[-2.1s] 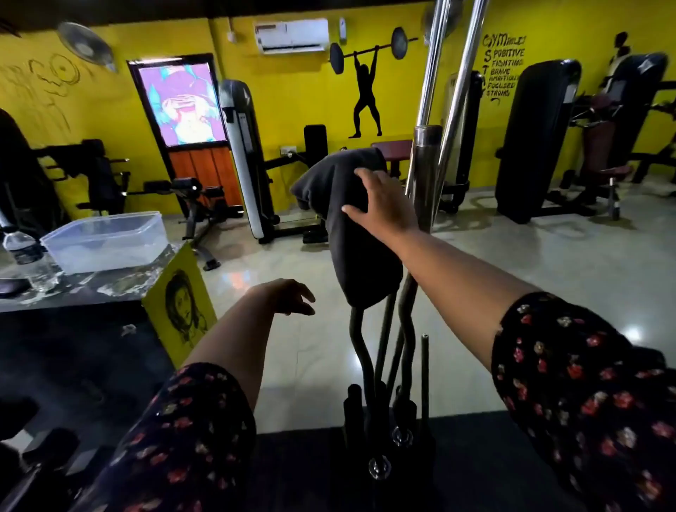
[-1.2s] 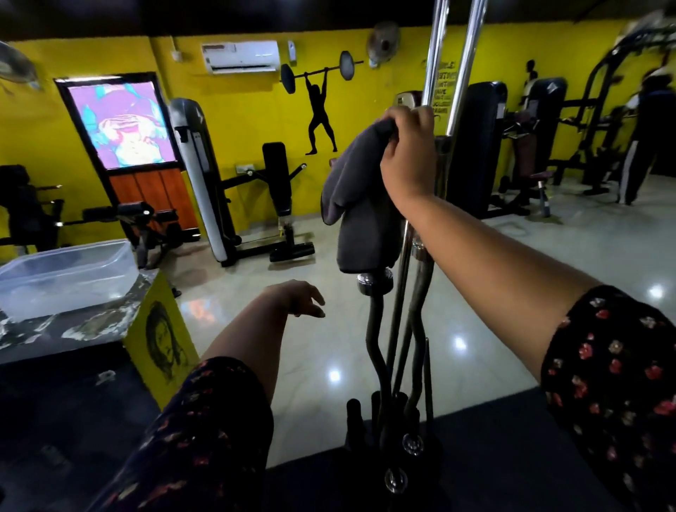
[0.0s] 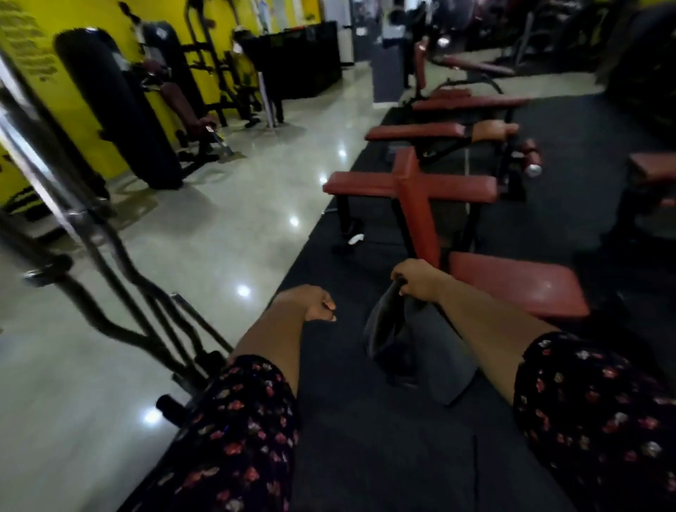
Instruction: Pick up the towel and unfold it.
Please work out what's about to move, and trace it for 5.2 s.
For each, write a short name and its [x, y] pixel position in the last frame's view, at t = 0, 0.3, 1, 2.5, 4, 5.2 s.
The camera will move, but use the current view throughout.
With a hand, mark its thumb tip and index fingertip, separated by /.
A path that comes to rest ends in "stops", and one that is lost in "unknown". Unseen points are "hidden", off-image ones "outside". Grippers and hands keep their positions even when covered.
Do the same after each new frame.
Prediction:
dark grey towel with yellow-green underside: [417, 343] [548, 387] outside [619, 221] [602, 209] [634, 192]
left hand: [338, 323]/[337, 311] [457, 337]/[453, 327] [600, 315]/[592, 310] [597, 210]/[584, 225] [577, 209]/[559, 205] [652, 156]/[655, 151]
right hand: [406, 293]/[398, 279] [541, 325]/[545, 315] outside [650, 185]/[654, 184] [636, 163]/[645, 156] outside

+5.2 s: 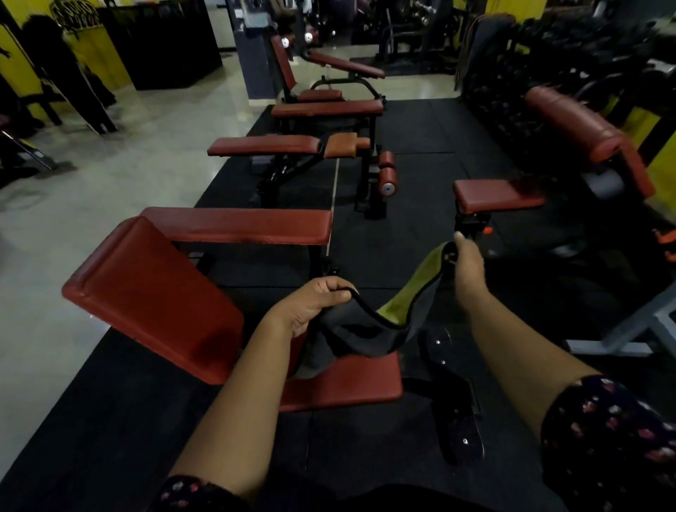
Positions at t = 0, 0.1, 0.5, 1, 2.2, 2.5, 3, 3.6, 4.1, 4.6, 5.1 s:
dark grey towel with yellow-green underside: [372, 322] [365, 330] [361, 325] [348, 314] [374, 291] [360, 321] [365, 277] [365, 275] [367, 250] [369, 262] [364, 262]
left hand: [359, 299]/[358, 295] [359, 292]/[362, 288] [356, 281]/[358, 273] [346, 253]/[346, 247] [349, 229]/[350, 228] [319, 217]/[320, 221] [286, 229]/[328, 243] [327, 257]/[312, 236] [328, 251]/[309, 217] [320, 230]/[331, 234] [313, 212]/[340, 232]
right hand: [442, 245]/[440, 247] [404, 257]/[404, 244] [364, 270]/[358, 260] [390, 286]/[390, 270] [402, 286]/[404, 258] [398, 308]/[384, 295] [381, 225]/[375, 215] [397, 252]/[395, 228] [411, 252]/[401, 247] [419, 215]/[409, 204] [420, 207]/[405, 204]

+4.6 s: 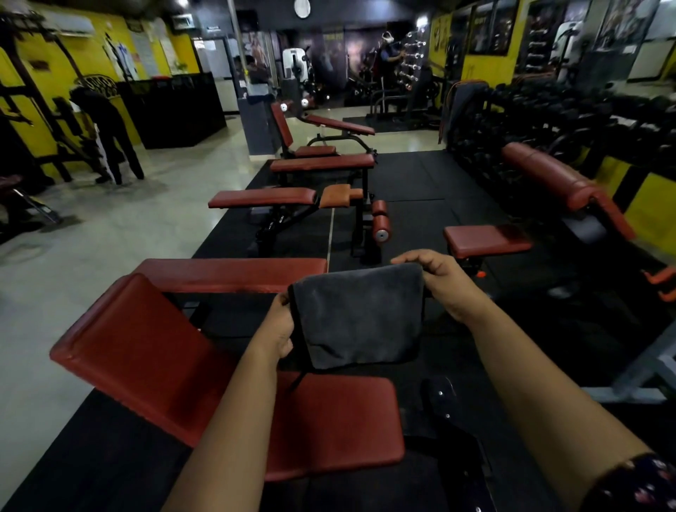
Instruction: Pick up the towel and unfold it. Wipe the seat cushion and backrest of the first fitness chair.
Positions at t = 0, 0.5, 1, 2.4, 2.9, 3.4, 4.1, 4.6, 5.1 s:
dark grey towel with yellow-green underside: [358, 318] [352, 319] [382, 326] [392, 333] [397, 317] [416, 330] [321, 371] [293, 400] [280, 426]
left hand: [311, 287]/[321, 291] [302, 272]/[329, 289] [350, 319]/[364, 323] [351, 327]/[344, 315] [373, 320]/[357, 300] [387, 319]/[377, 305] [294, 330]/[301, 332] [263, 374]/[267, 380] [219, 425]/[229, 397]
right hand: [404, 271]/[394, 262] [404, 264]/[388, 264] [425, 254]/[405, 282] [427, 304]/[419, 295] [428, 322]/[401, 356] [409, 300]/[410, 292] [308, 354]/[313, 343] [278, 399]/[286, 381] [290, 438]/[270, 410]

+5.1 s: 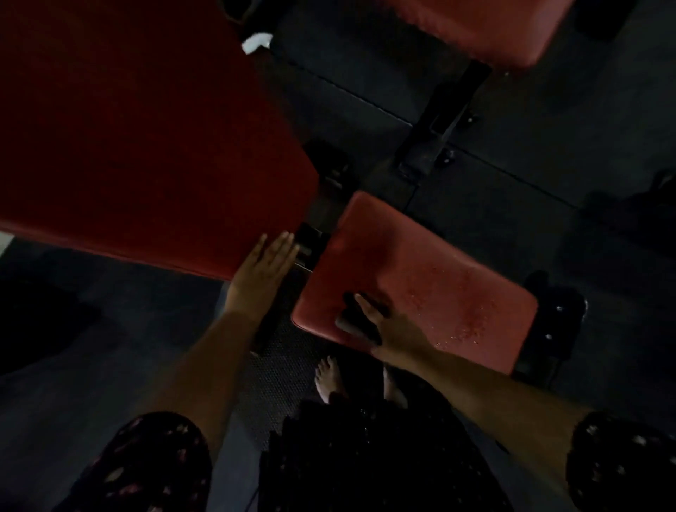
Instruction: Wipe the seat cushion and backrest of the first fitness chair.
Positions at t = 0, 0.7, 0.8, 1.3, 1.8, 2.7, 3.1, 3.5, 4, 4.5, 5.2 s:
dark grey towel with yellow-green underside: [365, 322] [365, 253] [382, 214] [347, 299] [399, 249] [368, 352] [424, 255] [441, 256] [393, 375] [448, 264] [420, 378]
left hand: [277, 273]/[300, 242] [293, 266]/[295, 233] [293, 265]/[295, 232] [308, 264]/[311, 233] [336, 284]/[330, 257] [334, 292]/[342, 270] [378, 262]/[388, 241] [375, 263]/[385, 241] [377, 263]/[385, 241] [376, 263]/[385, 241] [421, 272]/[432, 263]
right hand: [374, 346]/[358, 290] [365, 249]/[343, 240] [379, 230]/[352, 218] [336, 320]/[317, 295] [398, 261]/[372, 251] [372, 380]/[357, 355] [418, 255]/[408, 241] [432, 265]/[425, 238] [386, 403]/[374, 378] [446, 262]/[437, 239] [413, 406]/[410, 372]

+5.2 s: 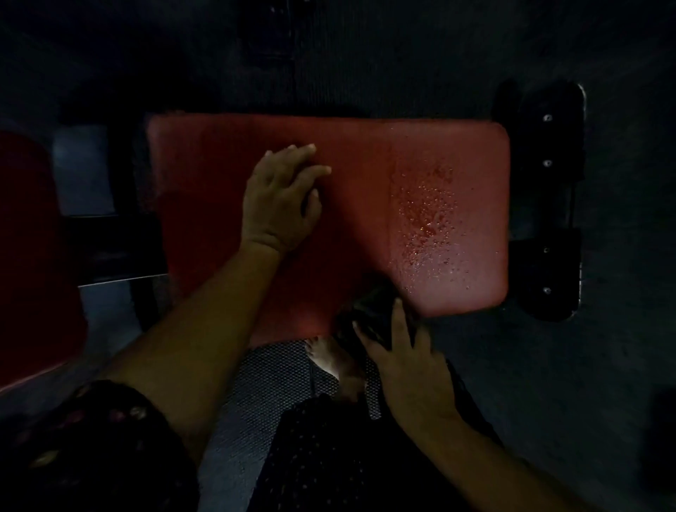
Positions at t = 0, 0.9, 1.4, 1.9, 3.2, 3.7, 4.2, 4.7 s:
dark grey towel with yellow-green underside: [387, 333] [407, 147] [445, 320] [448, 134] [493, 130] [496, 276] [563, 347] [297, 79]
left hand: [311, 189]/[319, 165] [329, 198]/[330, 158] [340, 202]/[335, 160] [341, 206]/[335, 161] [350, 212]/[337, 160] [342, 205]/[337, 159] [276, 183]/[269, 152] [226, 212]/[211, 178]
right hand: [392, 376]/[371, 331] [401, 171]/[386, 125] [447, 373]/[425, 313] [451, 147]/[434, 104] [489, 129]/[485, 86] [488, 293]/[498, 237] [559, 335]/[560, 281] [269, 82]/[245, 18]

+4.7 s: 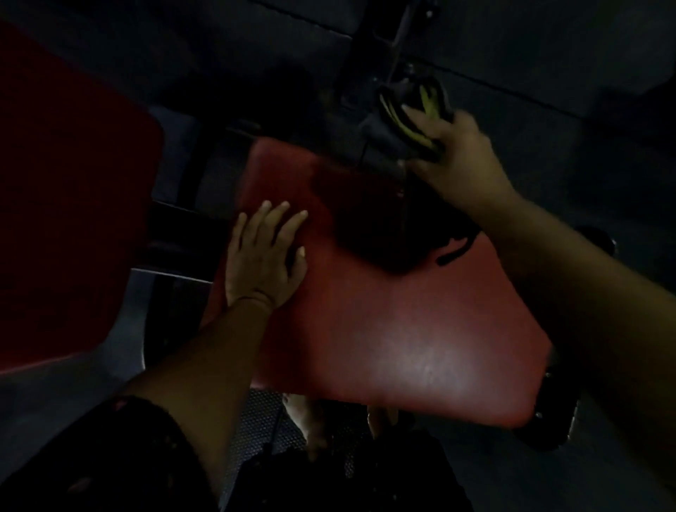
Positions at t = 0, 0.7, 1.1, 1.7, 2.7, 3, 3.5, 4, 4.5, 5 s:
dark grey towel with yellow-green underside: [425, 164] [351, 173] [423, 218] [465, 234] [564, 281] [560, 352] [551, 363] [534, 423] [478, 448] [443, 457]
left hand: [297, 246]/[297, 210] [305, 255]/[301, 210] [311, 255]/[306, 207] [308, 252]/[305, 206] [436, 289]/[453, 253] [485, 347]/[505, 313] [477, 347]/[496, 316] [457, 371]/[481, 353] [421, 364]/[444, 343] [378, 368]/[408, 348]
right hand: [400, 156]/[403, 99] [327, 154]/[311, 124] [414, 207]/[410, 170] [446, 204]/[461, 190] [565, 274]/[565, 233] [557, 352]/[566, 304] [546, 361]/[564, 314] [520, 403]/[561, 372] [507, 438]/[540, 429] [461, 458]/[489, 440]

